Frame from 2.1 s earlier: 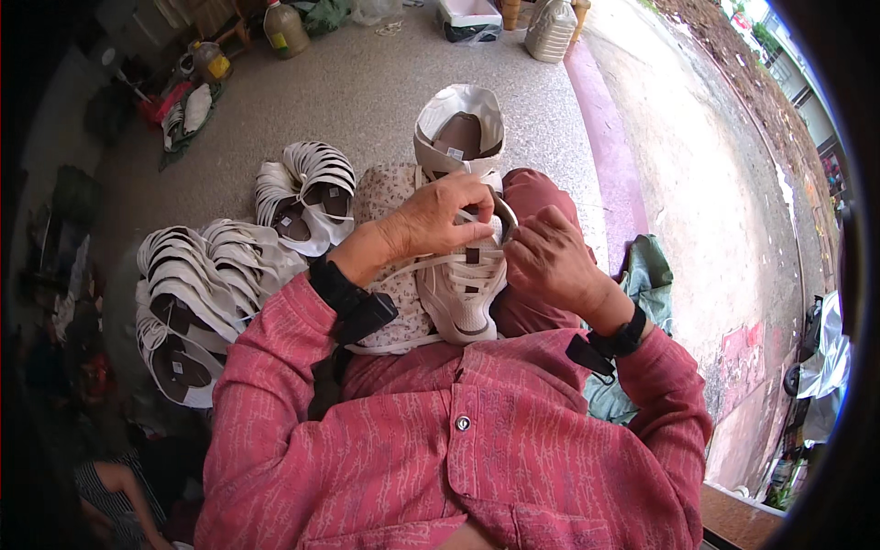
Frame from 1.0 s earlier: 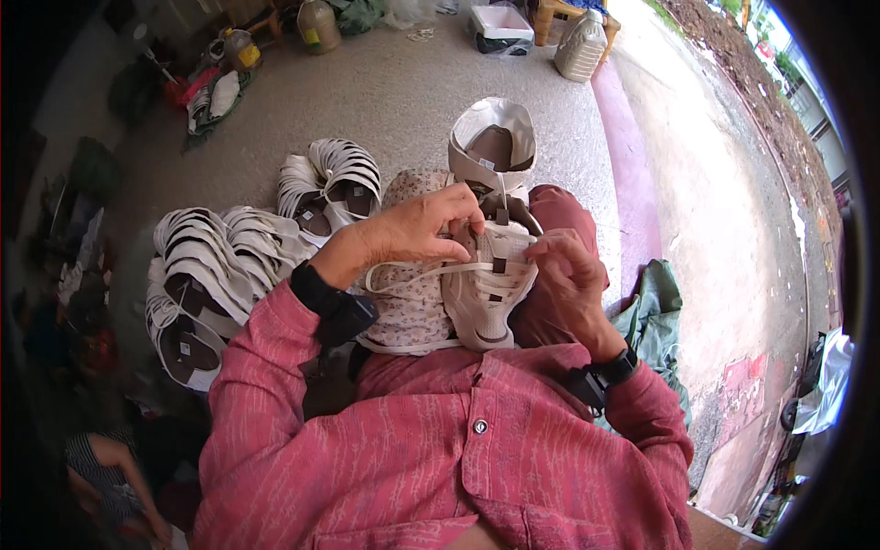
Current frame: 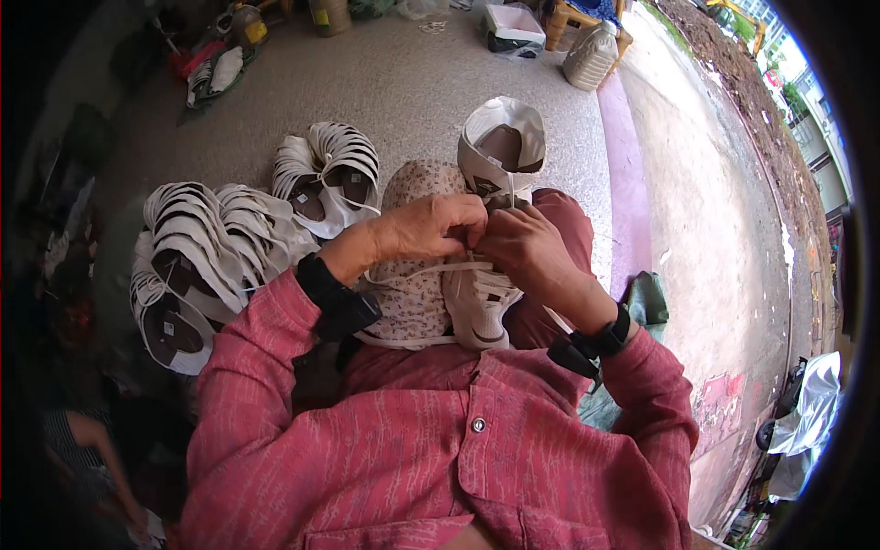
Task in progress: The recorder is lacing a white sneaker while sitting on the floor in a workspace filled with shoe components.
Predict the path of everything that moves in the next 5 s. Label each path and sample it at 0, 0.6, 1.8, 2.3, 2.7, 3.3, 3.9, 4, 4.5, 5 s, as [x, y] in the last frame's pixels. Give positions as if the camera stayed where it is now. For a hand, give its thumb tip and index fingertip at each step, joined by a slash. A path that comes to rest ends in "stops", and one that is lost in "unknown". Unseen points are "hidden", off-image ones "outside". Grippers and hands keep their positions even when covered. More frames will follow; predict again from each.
white sneaker: [483, 286] [494, 280] [499, 279] [495, 275] [491, 277] [500, 287] [498, 273] stops
white shoelace: [478, 268] [493, 269] [511, 250] [501, 273] [501, 270] [544, 240] [515, 255] [507, 251] [497, 253] [499, 257]
left hand: [462, 253]/[471, 240] [465, 263]/[474, 243] [481, 276]/[491, 261] [491, 250]/[494, 232] [538, 231]/[528, 228] [537, 267]/[527, 256] [456, 231]/[472, 249] [364, 172]/[386, 183] [277, 163]/[292, 153] [400, 196]/[408, 206]
right hand: [494, 255]/[478, 244] [533, 217]/[531, 215] [698, 176]/[694, 173] [526, 297]/[524, 304] [540, 245]/[535, 257] [596, 175]/[565, 181] [647, 244]/[630, 244] [642, 257]/[627, 256] [651, 267]/[641, 259] [546, 265]/[533, 279]

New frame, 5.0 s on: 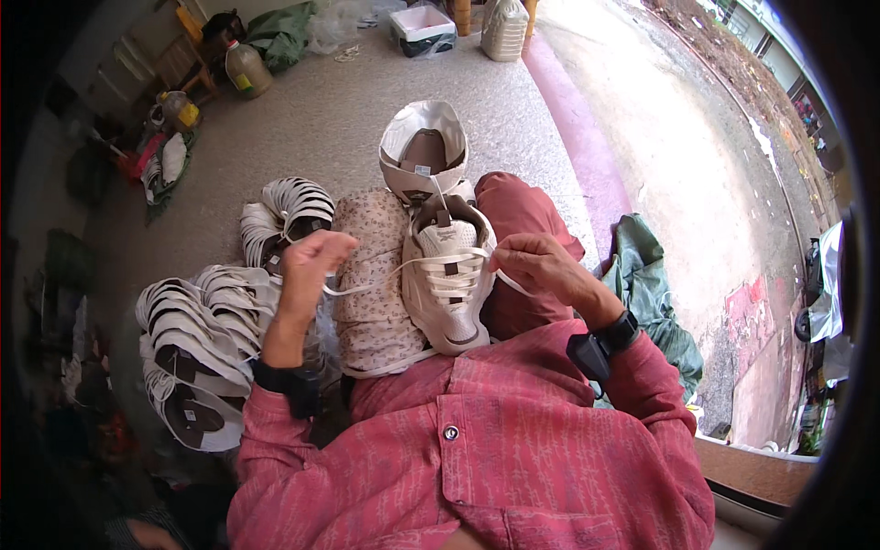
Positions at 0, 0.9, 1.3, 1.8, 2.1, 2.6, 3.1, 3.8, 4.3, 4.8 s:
left hand: [341, 235]/[353, 241] [410, 254]/[398, 267] [425, 249]/[408, 250] [418, 261]/[422, 236] [417, 259]/[414, 237] [449, 277]/[439, 258] [424, 243]/[415, 265] [463, 228]/[455, 222] [416, 254]/[423, 226] [427, 270]/[407, 257]
right hand: [500, 251]/[492, 270] [493, 240]/[495, 224] [489, 237]/[482, 224] [439, 248]/[427, 239] [433, 247]/[430, 242] [492, 182]/[480, 194] [544, 161]/[531, 168] [474, 232]/[478, 231] [511, 231]/[499, 217] [487, 254]/[498, 245]

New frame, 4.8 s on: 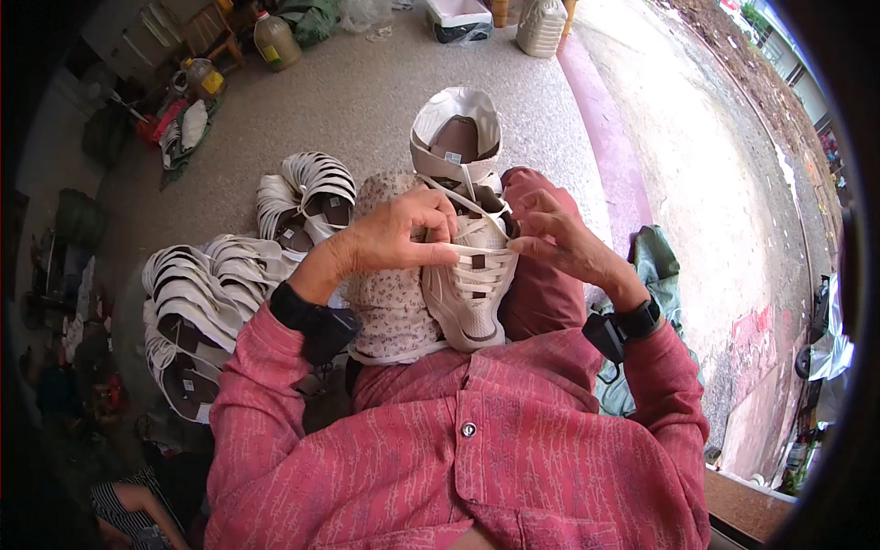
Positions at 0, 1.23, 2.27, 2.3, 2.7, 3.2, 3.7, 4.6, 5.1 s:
left hand: [451, 262]/[432, 247] [448, 263]/[443, 249] [431, 258]/[420, 251] [427, 259]/[418, 251] [458, 271]/[464, 250] [454, 290]/[449, 277] [460, 292]/[455, 278] [452, 282]/[458, 237] [455, 294]/[452, 258]
right hand: [513, 253]/[525, 244] [537, 261]/[532, 249] [537, 254]/[537, 236] [540, 263]/[540, 245] [506, 262]/[507, 249] [501, 270]/[500, 258] [510, 295]/[499, 282] [518, 262]/[508, 237] [512, 263]/[498, 244]

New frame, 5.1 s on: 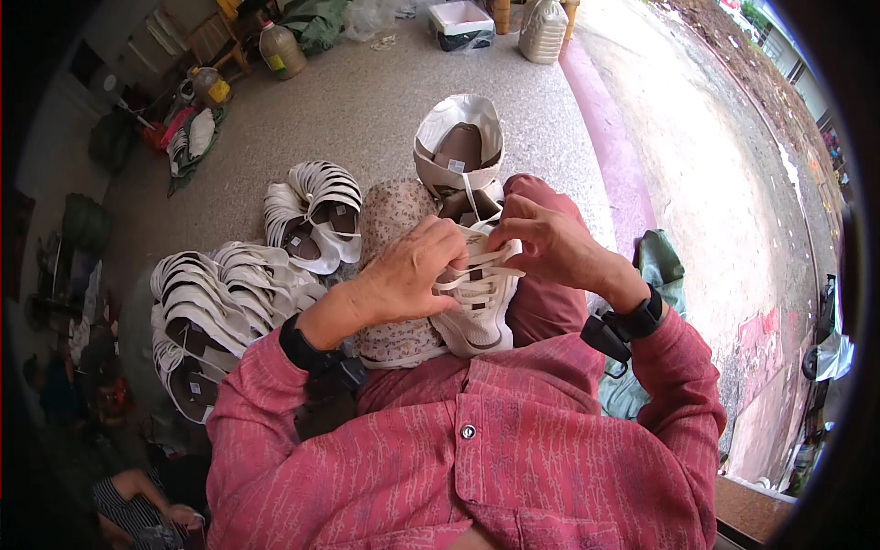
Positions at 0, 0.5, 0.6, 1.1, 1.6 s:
left hand: [455, 299]/[451, 263] [442, 294]/[443, 273] [435, 264]/[443, 255] [463, 276]/[457, 253] [450, 296]/[450, 265]
right hand: [511, 268]/[497, 249] [507, 268]/[499, 253] [507, 272]/[499, 258] [509, 263]/[525, 250] [518, 287]/[516, 262]

